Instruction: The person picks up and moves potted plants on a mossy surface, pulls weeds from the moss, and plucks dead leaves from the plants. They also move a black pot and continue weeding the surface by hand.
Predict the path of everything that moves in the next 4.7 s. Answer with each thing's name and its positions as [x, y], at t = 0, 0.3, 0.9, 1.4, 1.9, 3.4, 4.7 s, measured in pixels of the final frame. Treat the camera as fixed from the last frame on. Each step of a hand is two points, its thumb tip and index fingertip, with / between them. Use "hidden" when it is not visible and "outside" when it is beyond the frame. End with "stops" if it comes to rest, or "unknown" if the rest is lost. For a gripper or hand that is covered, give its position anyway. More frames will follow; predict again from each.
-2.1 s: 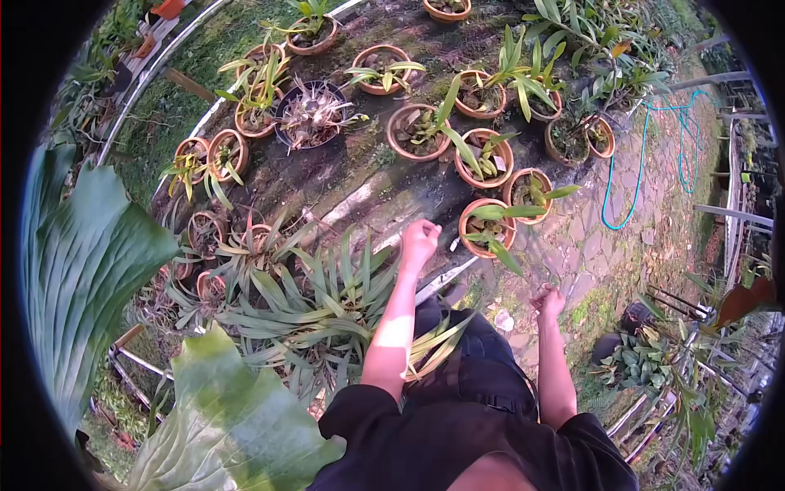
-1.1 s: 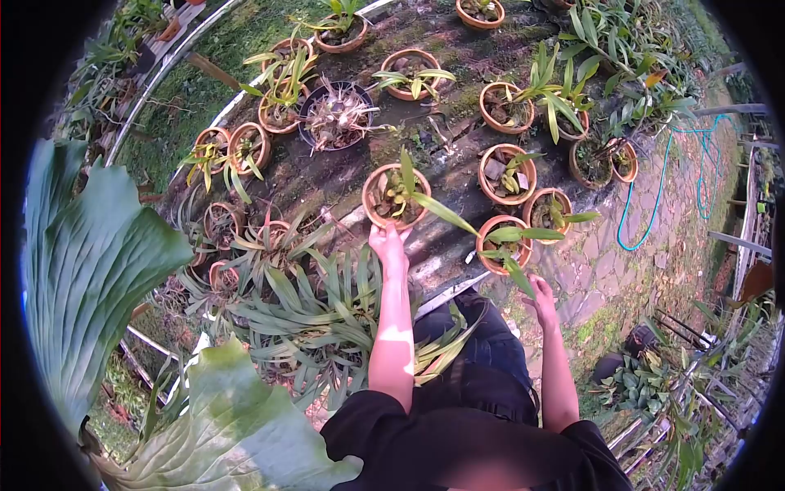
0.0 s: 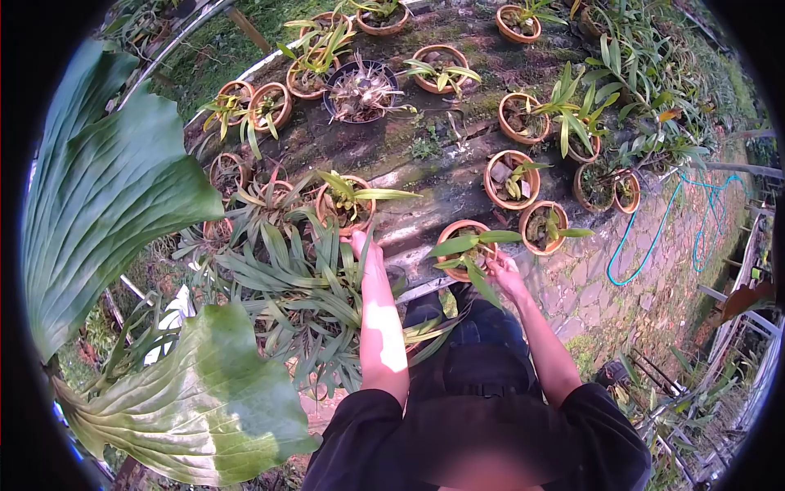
terracotta pot with broad-leaved orchid: [466, 250] [417, 241] [406, 247] stops
left hand: [355, 221]/[346, 215] [353, 213]/[347, 206] [367, 224]/[366, 224] [362, 229]/[370, 226] [334, 209]/[344, 204] [414, 148]/[400, 137] [412, 159]/[401, 152]
right hand: [485, 256]/[482, 249] [437, 241]/[434, 234] [426, 246]/[422, 238] [438, 238]/[437, 238] [426, 156]/[441, 142] [448, 175]/[449, 178] [455, 201]/[452, 203]

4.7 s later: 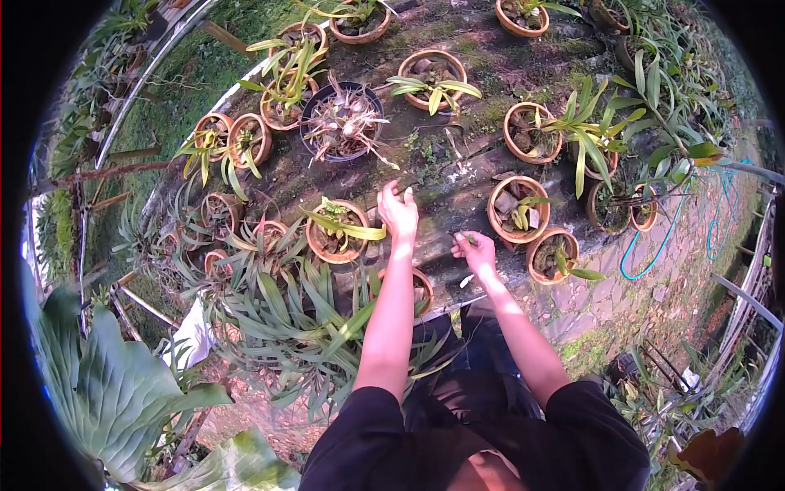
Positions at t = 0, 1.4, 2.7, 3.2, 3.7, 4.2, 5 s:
left hand: [407, 190]/[395, 184] [383, 189]/[379, 192] [449, 246]/[444, 246] [479, 271]/[480, 270] [470, 224]/[463, 224] [494, 270]/[489, 270] [503, 222]/[492, 199]
right hand: [457, 235]/[454, 236] [506, 296]/[512, 286] [470, 220]/[474, 219] [521, 295]/[529, 289] [530, 306]/[536, 302] [544, 315]/[551, 311] [564, 270]/[561, 264]

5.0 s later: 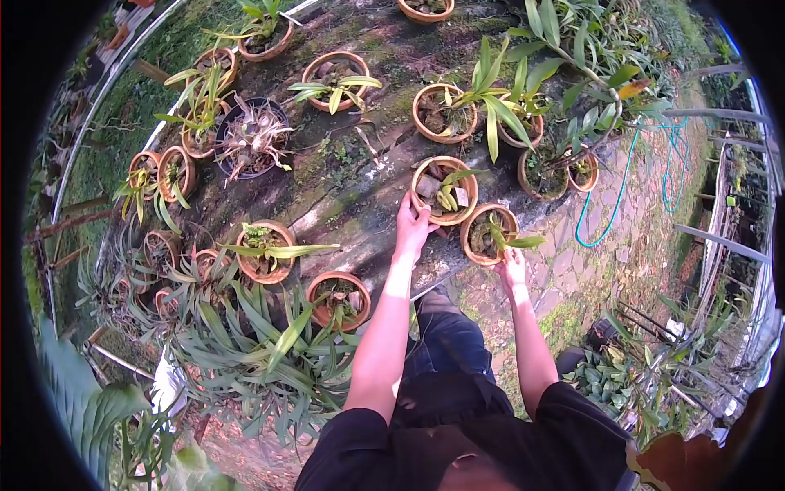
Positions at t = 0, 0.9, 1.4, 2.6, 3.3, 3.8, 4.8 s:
terracotta pot with small orchid and stone chunks: [444, 190] [471, 177] stops
terracotta pot with short-leaved orchid and moss: [489, 234] [508, 224] stops
handful of small weeds and moss: hidden hidden hidden hidden [355, 237] [343, 215] [350, 224]
left hand: [427, 208]/[413, 188] [378, 180]/[366, 182] [351, 175]/[349, 171] [354, 232]/[352, 224] [334, 231]/[347, 229] [321, 208]/[331, 208] [331, 216]/[341, 218]
right hand: [507, 246]/[503, 241] [529, 243]/[517, 240] [493, 253]/[483, 255] [357, 179]/[360, 177] [338, 182]/[336, 177] [347, 175]/[344, 163] [357, 152]/[362, 146]

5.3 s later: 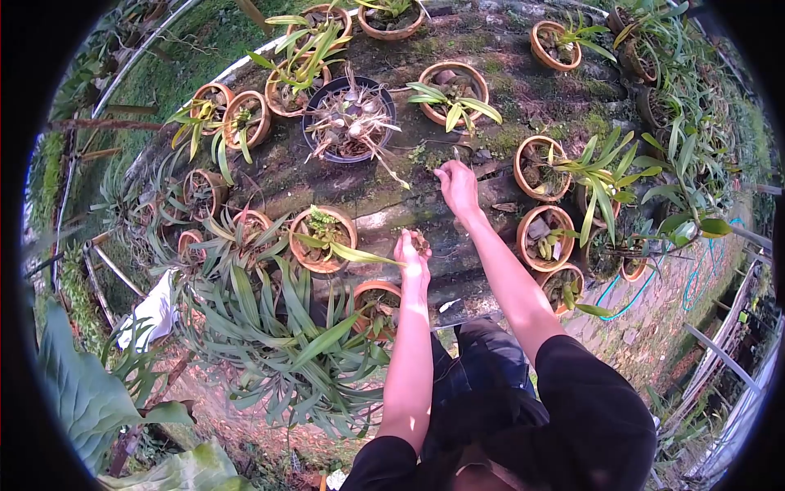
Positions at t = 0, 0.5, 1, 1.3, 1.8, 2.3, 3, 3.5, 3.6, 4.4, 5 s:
handful of small weeds and moss: [418, 242] [417, 231] [416, 230] [396, 220] [412, 209] [408, 225] [413, 229] [402, 232] [404, 224] [413, 220] [415, 226]
left hand: [401, 229]/[413, 232] [400, 216]/[411, 220] [396, 216]/[409, 217] [402, 207]/[399, 215] [422, 204]/[415, 207] [390, 209]/[401, 219] [388, 207]/[402, 211] [383, 213]/[395, 223] [386, 207]/[398, 214] [397, 204]/[409, 205] [397, 209]/[409, 215]
right hand: [438, 170]/[445, 172] [441, 180]/[446, 177] [429, 209]/[430, 203] [434, 198]/[442, 195] [458, 211]/[465, 213] [424, 173]/[427, 157] [410, 228]/[408, 219] [438, 164]/[439, 161] [423, 191]/[424, 187] [415, 215]/[416, 211] [439, 167]/[445, 166]

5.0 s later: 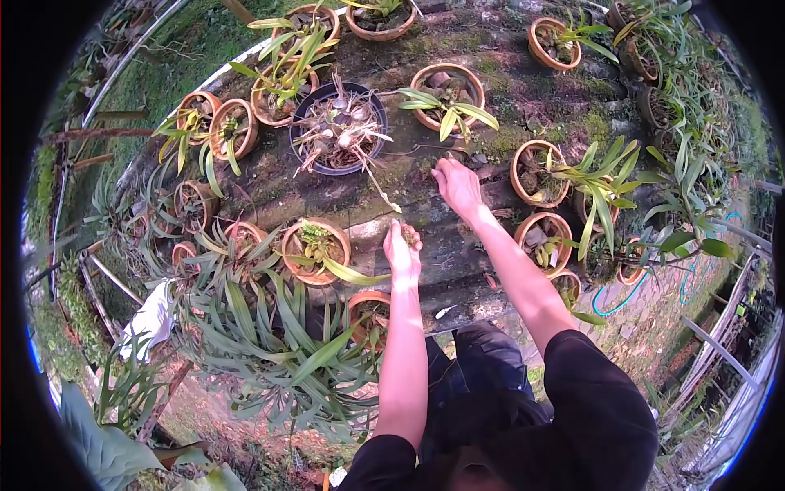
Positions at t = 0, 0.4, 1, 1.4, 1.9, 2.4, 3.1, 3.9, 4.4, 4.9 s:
handful of small weeds and moss: [410, 236] [403, 233] [403, 246] [398, 248] [393, 248] [400, 248] [396, 252] [398, 256] [398, 268] [399, 268]
left hand: [391, 218]/[403, 224] [384, 216]/[395, 223] [384, 229]/[395, 236] [379, 232]/[390, 238] [371, 237]/[384, 238] [377, 235]/[391, 239] [374, 242]/[388, 245] [374, 244]/[387, 250] [377, 256]/[389, 263] [377, 257]/[389, 262]
right hand: [433, 174]/[439, 173] [426, 180]/[434, 180] [399, 190]/[407, 189] [387, 193]/[394, 191] [372, 202]/[377, 199] [396, 192]/[407, 187] [389, 187]/[400, 190] [384, 210]/[394, 208] [356, 192]/[370, 196] [333, 209]/[343, 207]

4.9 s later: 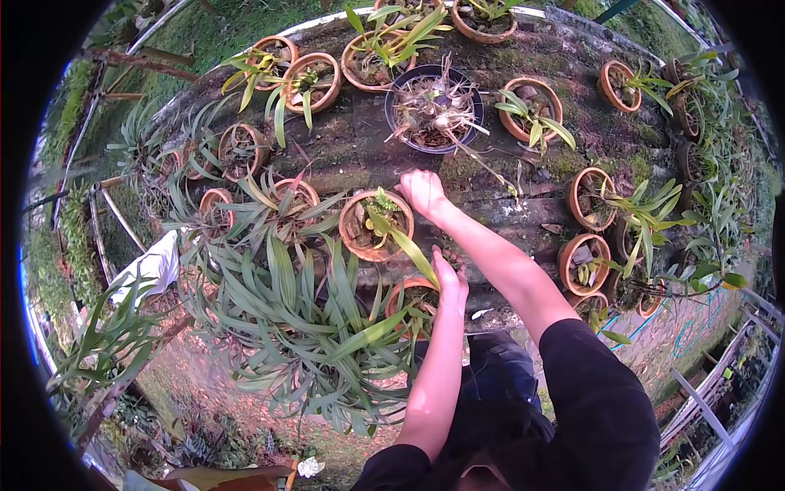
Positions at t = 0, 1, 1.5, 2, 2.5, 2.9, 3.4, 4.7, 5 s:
terracotta pot with drooping-leaved orchid: [310, 83] [310, 83] [310, 83] [310, 83] [310, 83] [310, 83] [310, 83] [301, 95] [295, 115]
handful of small weeds and moss: [453, 260] [454, 246] [479, 274] [464, 354] hidden hidden hidden hidden hidden
left hand: [433, 246]/[444, 253] [436, 232]/[448, 238] [465, 258]/[477, 263] [469, 349]/[472, 355] [384, 404]/[380, 397] [347, 418]/[351, 424] [267, 396]/[266, 398] [290, 120]/[297, 121] [279, 145]/[285, 146]
right hand: [399, 188]/[409, 189] [456, 239]/[460, 237] [482, 260]/[479, 264] [482, 322]/[488, 317] [466, 342]/[475, 330] [482, 327]/[487, 321] [448, 252]/[449, 242] [454, 225]/[453, 219] [372, 171]/[375, 156]

